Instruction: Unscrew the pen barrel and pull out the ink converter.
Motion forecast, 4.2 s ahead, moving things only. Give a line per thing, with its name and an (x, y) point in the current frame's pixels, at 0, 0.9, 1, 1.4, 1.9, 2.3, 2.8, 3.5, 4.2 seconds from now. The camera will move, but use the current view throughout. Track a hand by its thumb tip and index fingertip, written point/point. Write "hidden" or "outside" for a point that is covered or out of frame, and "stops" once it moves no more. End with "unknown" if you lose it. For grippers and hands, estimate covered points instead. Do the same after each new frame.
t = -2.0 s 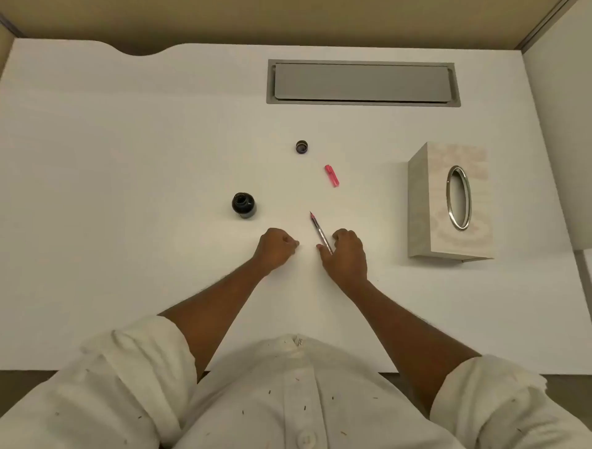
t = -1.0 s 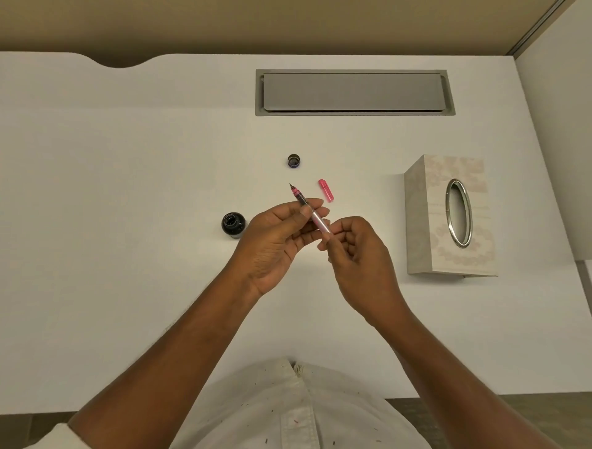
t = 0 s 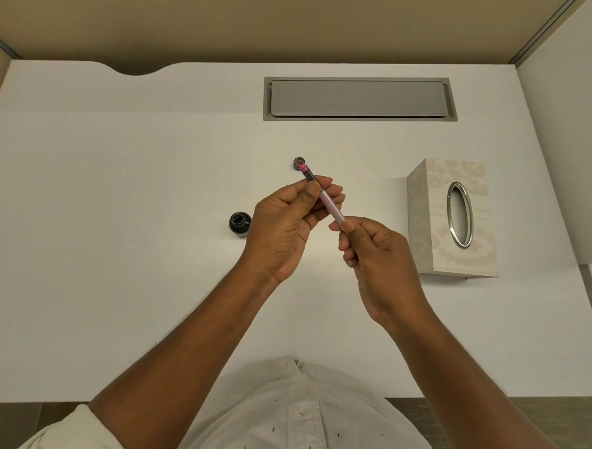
fountain pen nib section with orange-tipped converter: (320, 190) (336, 195) (336, 194) (337, 195) (336, 204) (342, 217) (347, 223) (351, 225) (354, 218)
translucent pink pen barrel: (335, 212) (349, 224) (350, 221) (362, 231) (362, 241) (368, 252) (377, 261) (383, 265) (398, 268)
left hand: (315, 188)/(331, 184) (334, 190)/(353, 195) (333, 188)/(353, 192) (333, 187)/(354, 188) (330, 194)/(353, 197) (335, 204)/(359, 207) (339, 210)/(365, 215) (344, 212)/(372, 214) (344, 205)/(369, 208)
right hand: (348, 220)/(329, 227) (348, 235)/(338, 235) (354, 232)/(339, 237) (358, 241)/(367, 233) (361, 255)/(370, 244) (364, 268)/(376, 259) (375, 272)/(380, 266) (378, 273)/(392, 267) (387, 275)/(398, 261)

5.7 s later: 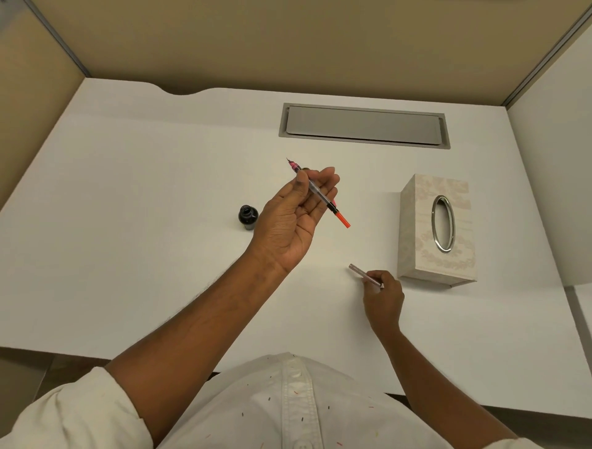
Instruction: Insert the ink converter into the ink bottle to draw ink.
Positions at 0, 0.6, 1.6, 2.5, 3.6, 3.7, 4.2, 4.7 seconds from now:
fountain pen nib section with orange-tipped converter: (317, 192) (299, 193) (277, 200) (278, 200) (270, 223) (270, 226) (266, 221) (261, 213)
translucent pink pen barrel: (366, 277) (353, 265) (326, 250) (326, 251) hidden hidden hidden hidden
left hand: (305, 175)/(322, 176) (286, 176)/(301, 175) (265, 184)/(276, 181) (265, 185)/(275, 181) (260, 212)/(268, 207) (260, 215)/(268, 211) (260, 216)/(268, 214) (256, 212)/(264, 209)
right hand: (367, 282)/(366, 277) (356, 273)/(356, 270) (329, 257)/(331, 255) (326, 259)/(333, 255) (284, 239)/(287, 236) (283, 242)/(285, 237) (279, 230)/(279, 228) (270, 216)/(269, 213)

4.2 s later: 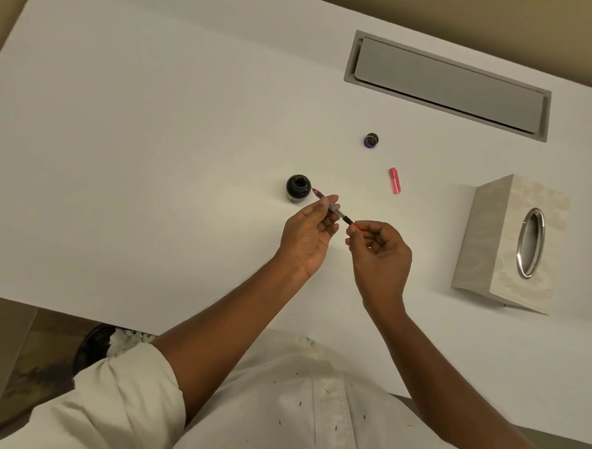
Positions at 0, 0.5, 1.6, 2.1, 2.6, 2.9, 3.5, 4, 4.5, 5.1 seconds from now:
fountain pen nib section with orange-tipped converter: (337, 211) (328, 197) (317, 190) (311, 181) stops
left hand: (327, 200)/(337, 199) (319, 192)/(330, 189) (310, 188)/(322, 188) (308, 183)/(319, 182) (308, 181)/(317, 182) (307, 181)/(319, 182) (307, 182)/(317, 183) (309, 182)/(322, 187) (309, 182)/(321, 184) (309, 178)/(317, 181)
right hand: (355, 229)/(355, 226) (344, 207)/(345, 204) (330, 197)/(331, 191) (323, 178)/(323, 171) (323, 175)/(324, 171) (321, 173)/(322, 170) (320, 176)/(320, 174) stops

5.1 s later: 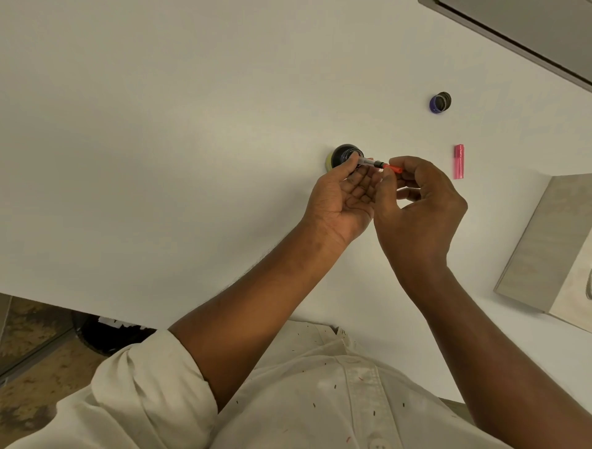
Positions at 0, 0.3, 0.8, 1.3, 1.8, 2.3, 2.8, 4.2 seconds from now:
fountain pen nib section with orange-tipped converter: (368, 162) (367, 162) (373, 155) (373, 146) (372, 146) (373, 144) (375, 144) (376, 141)
left hand: (363, 159)/(376, 165) (358, 160)/(374, 171) (349, 152)/(354, 139) (364, 157)/(363, 141) (362, 170)/(355, 140) (363, 162)/(357, 139) (362, 151)/(361, 141) (362, 148)/(364, 143)
right hand: (393, 168)/(390, 161) (393, 167)/(389, 161) (400, 151)/(396, 146) (401, 121)/(401, 120) (401, 121)/(400, 121) (403, 121)/(399, 122) (402, 122)/(400, 124) (399, 114)/(400, 120)

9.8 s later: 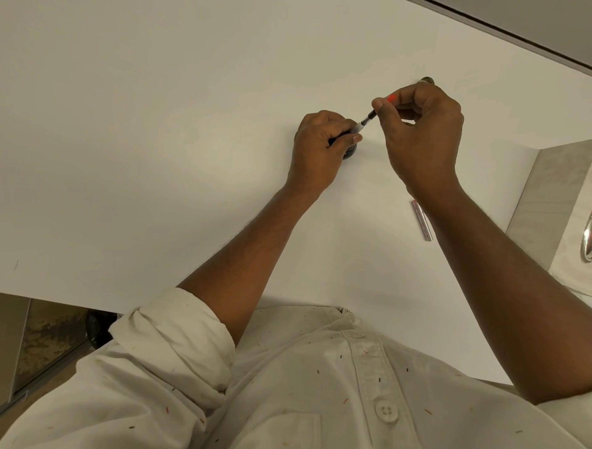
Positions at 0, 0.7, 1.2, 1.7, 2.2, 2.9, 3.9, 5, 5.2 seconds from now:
fountain pen nib section with orange-tipped converter: (364, 121) (365, 121) (364, 121) (365, 120) (365, 121) (368, 123) (374, 141) (376, 166) (377, 169)
left hand: (353, 132)/(355, 128) (353, 132)/(355, 127) (353, 132)/(355, 127) (353, 131)/(355, 127) (353, 133)/(353, 127) (358, 139)/(345, 113) (346, 154)/(355, 166) (365, 149)/(374, 156) (364, 152)/(374, 157)
right hand: (379, 98)/(383, 102) (379, 96)/(381, 101) (377, 94)/(382, 104) (375, 106)/(382, 104) (379, 103)/(381, 106) (385, 105)/(387, 108) (393, 140)/(393, 138) (392, 187)/(397, 176) (393, 191)/(398, 181)

